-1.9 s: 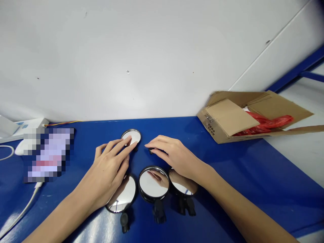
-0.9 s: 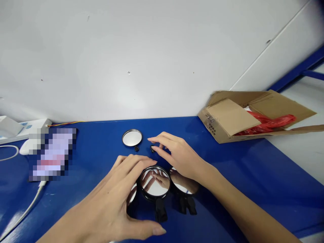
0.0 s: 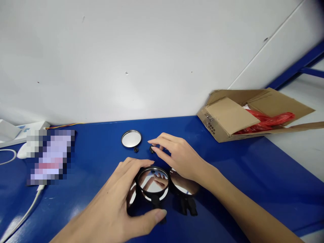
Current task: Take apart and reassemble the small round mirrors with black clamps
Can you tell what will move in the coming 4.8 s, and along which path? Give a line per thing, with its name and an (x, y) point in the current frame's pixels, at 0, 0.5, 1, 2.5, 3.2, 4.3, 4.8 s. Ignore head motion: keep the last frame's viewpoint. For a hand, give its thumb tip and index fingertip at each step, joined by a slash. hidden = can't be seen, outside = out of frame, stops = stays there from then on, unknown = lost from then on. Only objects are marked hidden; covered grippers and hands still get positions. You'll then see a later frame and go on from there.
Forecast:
small round mirror with black rim: (153, 180) (151, 176) (148, 168) (127, 168) (129, 186) (126, 164) (125, 163)
small black clamp: (156, 205) (154, 189) (153, 180) (143, 170) (146, 194) hidden (156, 149)
left hand: (159, 210)/(155, 168) (155, 192)/(157, 167) (143, 177)/(146, 156) (132, 170)/(140, 150) (127, 193)/(143, 183) (128, 168)/(134, 149) (134, 166)/(134, 144)
right hand: (155, 147)/(148, 145) (163, 193)/(154, 177) (151, 167)/(145, 168) (139, 176)/(148, 170) (146, 202)/(147, 199) (160, 143)/(159, 145) (159, 143)/(155, 141)

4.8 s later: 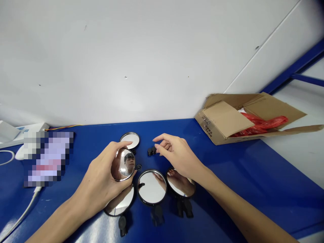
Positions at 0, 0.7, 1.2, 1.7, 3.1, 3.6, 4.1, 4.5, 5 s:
small round mirror with black rim: (123, 165) (126, 160) (151, 131) (154, 131) (149, 133) stops
small round mirror with black rim: (181, 182) (181, 182) (181, 182) (181, 182) (181, 182) (181, 182) (180, 179) (181, 178) (180, 174)
small black clamp: (188, 209) (188, 209) (188, 209) (188, 209) (188, 209) (188, 209) (188, 208) (187, 203) (186, 199)
left hand: (131, 167)/(132, 145) (135, 166)/(130, 141) (132, 163)/(131, 140) (132, 165)/(136, 142) (131, 158)/(135, 141) (134, 166)/(138, 151) (136, 171)/(141, 160) stops
right hand: (157, 145)/(153, 143) (143, 164)/(142, 163) (159, 135)/(158, 137) (153, 141)/(157, 143) (159, 145)/(146, 141) (161, 141)/(152, 141) (171, 195)/(178, 174) (174, 186)/(180, 175) (173, 180)/(182, 177)

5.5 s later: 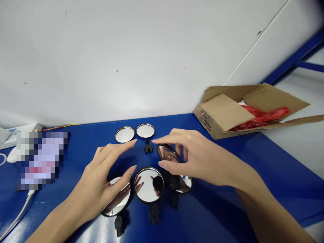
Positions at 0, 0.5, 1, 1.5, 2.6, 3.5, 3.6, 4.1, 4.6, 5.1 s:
small round mirror with black rim: (170, 155) (128, 160) (121, 159) (116, 180) (112, 166) (112, 165) (112, 165) (115, 169) (137, 147) (164, 126)
small black clamp: (174, 181) (148, 168) (141, 172) (132, 192) hidden (155, 147) stops
left hand: (130, 165)/(136, 145) (116, 162)/(133, 154) (126, 165)/(130, 137) (128, 178)/(129, 177) (115, 165)/(128, 155) (117, 164)/(130, 152) (118, 162)/(129, 148) (123, 168)/(134, 151) (124, 160)/(121, 131) (125, 159)/(119, 131)
right hand: (159, 164)/(153, 146) (134, 174)/(141, 150) (127, 174)/(142, 175) (127, 197)/(139, 204) (155, 140)/(160, 146) (159, 136)/(155, 141) (159, 135)/(154, 140) (130, 184)/(126, 180) (143, 159)/(144, 157) (164, 134)/(166, 134)

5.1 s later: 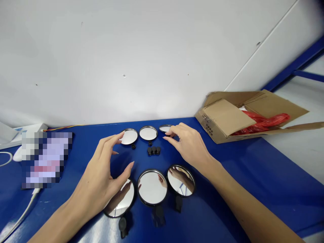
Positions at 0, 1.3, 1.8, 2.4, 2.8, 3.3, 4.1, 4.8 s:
small round mirror with black rim: (152, 187) (152, 187) (152, 187) (152, 187) (153, 187) (153, 184) (137, 156) (122, 172)
small black clamp: (159, 214) (159, 214) (159, 214) (159, 214) (159, 213) (159, 211) (147, 166) (136, 188)
left hand: (130, 161)/(125, 133) (129, 159)/(125, 136) (130, 161)/(129, 141) (147, 207)/(154, 166) (147, 204)/(152, 167) (148, 196)/(154, 177) (124, 164)/(139, 152) (120, 174)/(136, 152)
right hand: (167, 137)/(169, 137) (172, 144)/(170, 141) (169, 139)/(170, 137) (164, 146)/(171, 153) (158, 168)/(165, 164) (165, 206)/(156, 176) (143, 177)/(155, 165) (134, 185)/(141, 188)

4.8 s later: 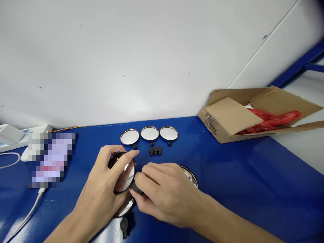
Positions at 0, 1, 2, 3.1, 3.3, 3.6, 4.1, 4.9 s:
small round mirror with black rim: (123, 173) (118, 170) (118, 169) (117, 169) (117, 169) (118, 170) (118, 170) (123, 176)
small black clamp: (137, 189) hidden (156, 159) (155, 157) stops
left hand: (121, 174)/(137, 152) (121, 171)/(135, 167) (117, 169)/(132, 161) (118, 169)/(132, 162) (119, 169)/(133, 162) (119, 169)/(132, 164) (118, 170)/(133, 163) (121, 175)/(135, 158)
right hand: (135, 185)/(142, 188) (145, 165)/(144, 166) (154, 160)/(154, 161) (158, 155)/(154, 158) (157, 155)/(154, 159) (157, 155)/(154, 159) (160, 156)/(153, 149) (142, 183)/(135, 192)

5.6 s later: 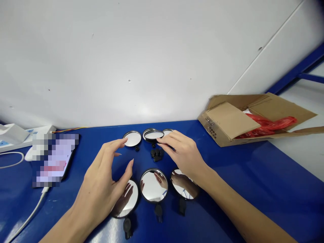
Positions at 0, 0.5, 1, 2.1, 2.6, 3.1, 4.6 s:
small round mirror with black clamp: (154, 186) (154, 186) (154, 186) (145, 171) (135, 162) (125, 174) (124, 175)
left hand: (129, 160)/(127, 140) (131, 162)/(129, 144) (151, 199)/(152, 165) (149, 195)/(144, 154) (144, 178)/(136, 146) (133, 174)/(141, 158) (136, 174)/(143, 168)
right hand: (161, 142)/(157, 143) (159, 145)/(155, 143) (163, 141)/(157, 140) (157, 153)/(151, 151) (147, 174)/(138, 171) (141, 175)/(138, 169) (131, 199)/(145, 192)

